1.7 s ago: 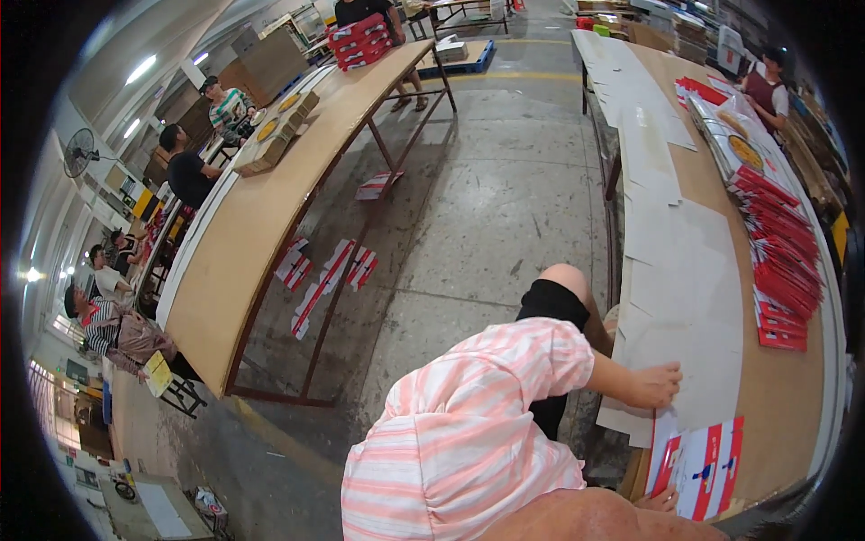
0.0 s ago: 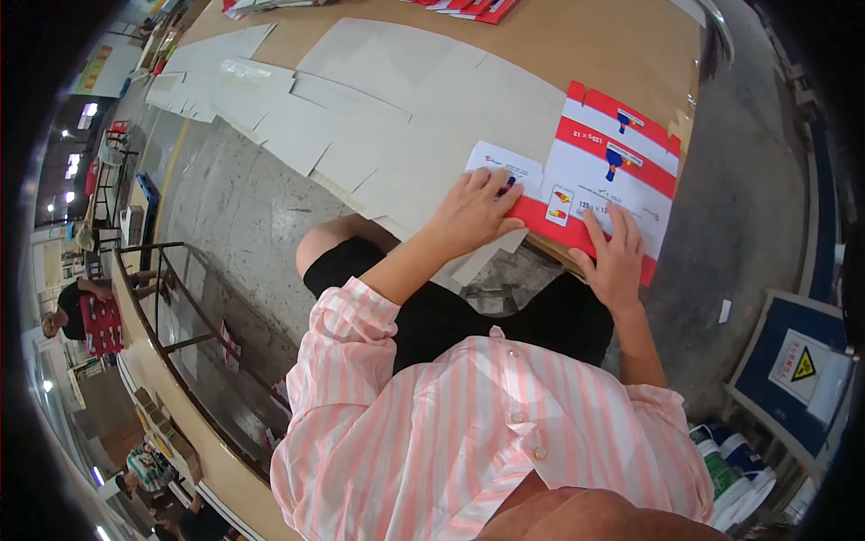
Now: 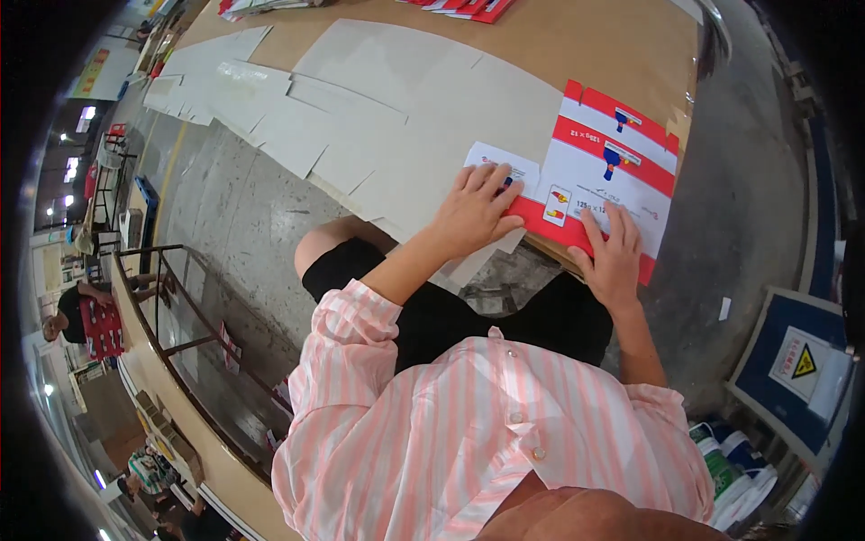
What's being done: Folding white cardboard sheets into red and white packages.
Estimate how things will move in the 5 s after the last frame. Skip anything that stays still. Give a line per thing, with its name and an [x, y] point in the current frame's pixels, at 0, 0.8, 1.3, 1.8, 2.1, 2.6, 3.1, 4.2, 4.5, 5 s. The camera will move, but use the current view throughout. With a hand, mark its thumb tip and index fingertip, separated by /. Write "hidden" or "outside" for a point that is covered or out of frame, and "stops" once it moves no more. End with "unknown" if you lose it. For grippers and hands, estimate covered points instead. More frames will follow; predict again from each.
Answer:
red and white cardboard package: [601, 183] [635, 208] [576, 64] outside outside stops
red and white cardboard package: [437, 135] [437, 135] [437, 135] [437, 135] [416, 148] [413, 140] [574, 164] [597, 153] [661, 182] [629, 155]
left hand: [520, 220]/[522, 187] [551, 242]/[560, 212] [490, 212]/[495, 186] [506, 207]/[505, 184] [464, 173]/[452, 152] [434, 207]/[416, 181] [488, 192]/[482, 173] [558, 192]/[557, 180] [567, 199]/[577, 186] [557, 249]/[570, 226]
right hand: [570, 249]/[588, 215] [589, 280]/[588, 261] [654, 104]/[651, 89] [548, 14]/[551, 15] [529, 201]/[508, 164] [556, 187]/[546, 172] [656, 256]/[657, 232] [646, 228]/[668, 210] [707, 247]/[720, 239] [624, 220]/[636, 195]

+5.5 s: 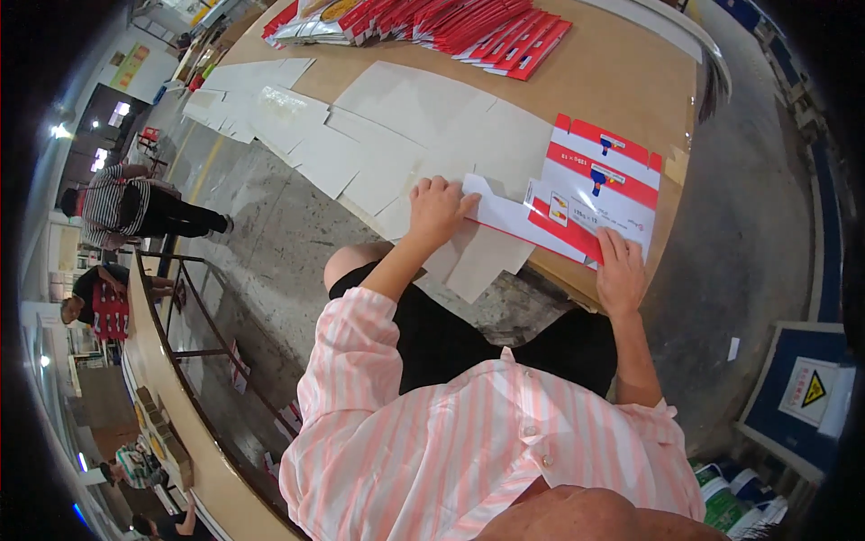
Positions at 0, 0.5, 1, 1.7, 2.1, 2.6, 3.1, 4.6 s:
red and white cardboard package: [592, 200] [596, 208] [600, 213] [598, 210] [607, 227] [602, 120] [549, 56] [531, 56]
red and white cardboard package: hidden hidden hidden [446, 170] [446, 170] [446, 170] [446, 170] [578, 211]
left hand: [473, 202]/[459, 196] [427, 215]/[433, 188] [435, 178]/[449, 189] [525, 237]/[529, 210] [540, 236]/[548, 224] [487, 239]/[485, 205] [492, 248]/[489, 215] [531, 221]/[522, 211]
right hand: [607, 260]/[602, 232] [612, 274]/[609, 245] [616, 280]/[614, 248] [579, 276]/[594, 248] [556, 311]/[547, 300] [664, 209]/[656, 194] [563, 70]/[571, 63] [646, 310]/[645, 298]

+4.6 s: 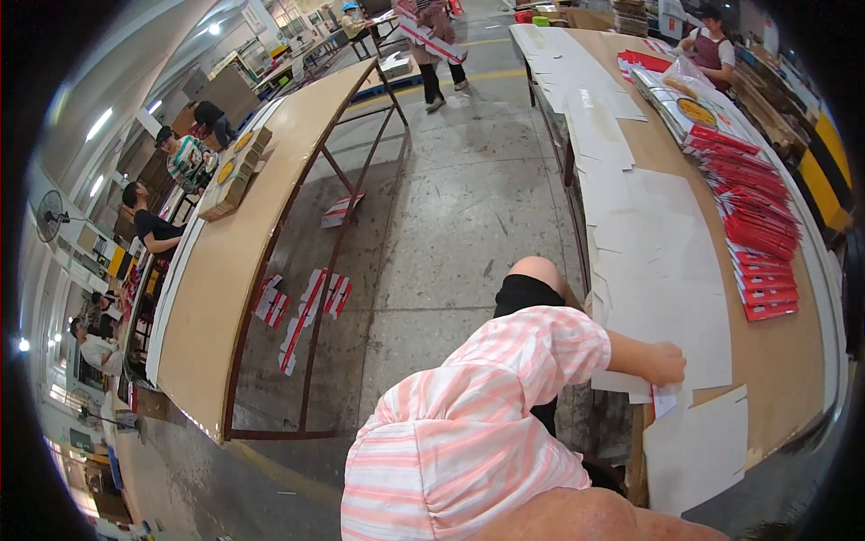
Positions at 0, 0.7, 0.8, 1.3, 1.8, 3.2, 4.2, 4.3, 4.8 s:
red and white cardboard package: [683, 426] [700, 476] [709, 499] [710, 450] [696, 433] [693, 439] [728, 401] [727, 395] [770, 333]
left hand: [659, 398]/[662, 386] [658, 437]/[665, 431] [651, 473]/[665, 470] [659, 453]/[682, 436] [642, 366]/[640, 356] [637, 401]/[658, 392] [628, 364]/[651, 353] [622, 365]/[645, 355] [600, 406]/[636, 377]
right hand: [640, 525]/[649, 518] [676, 522]/[700, 532] [688, 503]/[709, 509] [667, 487]/[685, 480] [655, 481]/[675, 465] [638, 465]/[664, 458] [725, 476]/[734, 465] [733, 468]/[741, 457] [771, 339]/[772, 343]

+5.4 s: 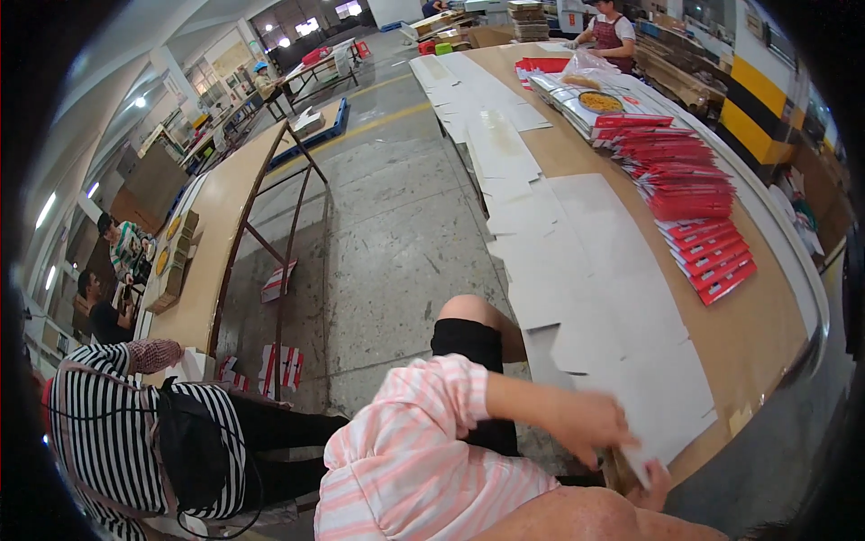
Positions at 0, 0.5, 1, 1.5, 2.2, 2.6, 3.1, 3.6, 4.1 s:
red and white cardboard package: [622, 379] [654, 415] [661, 414] [698, 442] [665, 414] [667, 432] stops
left hand: [601, 441]/[610, 435] [611, 390]/[612, 382] [634, 421]/[635, 414] [620, 489]/[645, 481] [584, 363]/[587, 341] [556, 375]/[586, 360] [568, 338]/[559, 335] [592, 406]/[611, 393] [618, 398]/[637, 387]
right hand: [637, 479]/[654, 464] [641, 507]/[658, 491] [655, 487]/[686, 482] [663, 482]/[686, 472] [638, 470]/[653, 445] [633, 482]/[652, 458] [634, 480]/[653, 457] [616, 469]/[643, 452] [615, 464]/[639, 451]

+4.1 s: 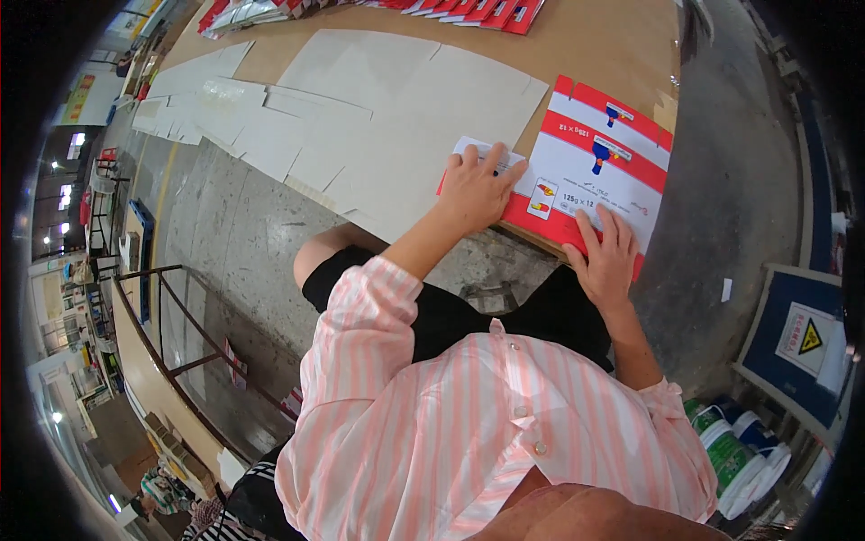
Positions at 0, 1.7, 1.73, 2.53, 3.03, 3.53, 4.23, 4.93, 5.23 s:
red and white cardboard package: [589, 177] [537, 2] stops
red and white cardboard package: [412, 142] [414, 99] [429, 100] [581, 167] [597, 168] [576, 148] [567, 157] [593, 170] [597, 170]
left hand: [511, 189]/[520, 164] [439, 203]/[444, 197] [452, 204]/[457, 197] [473, 180]/[464, 171] [506, 187]/[511, 165] [554, 254]/[569, 222] [431, 175]/[417, 163] [412, 151]/[403, 136] [407, 153]/[419, 166]
right hand: [569, 249]/[582, 219] [543, 161]/[544, 134] [534, 193]/[532, 167] [620, 265]/[629, 234] [630, 245]/[671, 227] [585, 221]/[589, 190] [586, 224]/[584, 194] [601, 235]/[599, 204] [606, 234]/[611, 205]

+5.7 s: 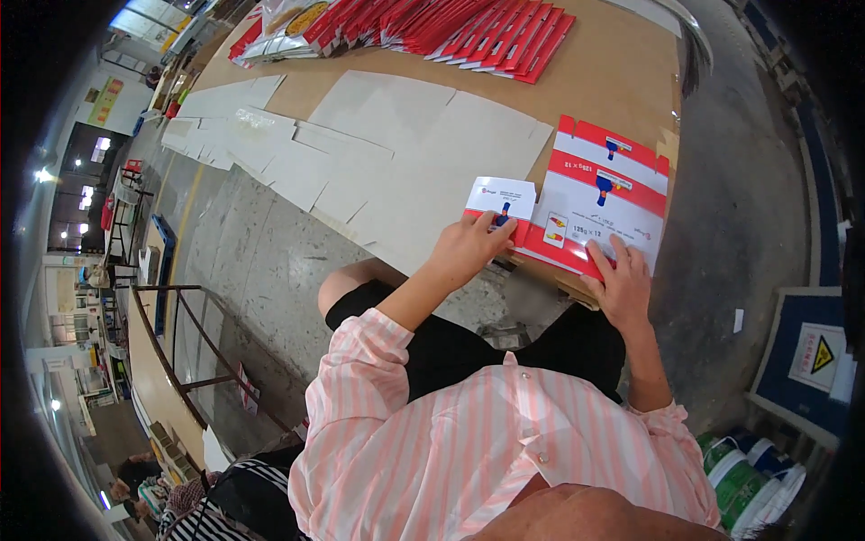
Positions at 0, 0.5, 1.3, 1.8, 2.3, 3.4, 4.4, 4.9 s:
red and white cardboard package: [592, 210] [598, 211] [608, 116] [549, 43] [557, 45] stops
red and white cardboard package: [419, 176] [419, 176] [419, 176] [419, 176] [504, 178] [582, 196] [581, 173] [572, 189]
left hand: [507, 248]/[508, 223] [519, 215]/[533, 196] [459, 285]/[459, 233] [460, 293]/[463, 237] [502, 287]/[509, 271] [528, 239]/[541, 225] [538, 216]/[541, 196] [458, 211]/[446, 212]
right hand: [586, 278]/[595, 246] [583, 278]/[590, 254] [679, 165]/[675, 143] [550, 63]/[560, 64] [528, 274]/[531, 251] [626, 259]/[654, 232] [594, 246]/[596, 217] [597, 255]/[589, 227]

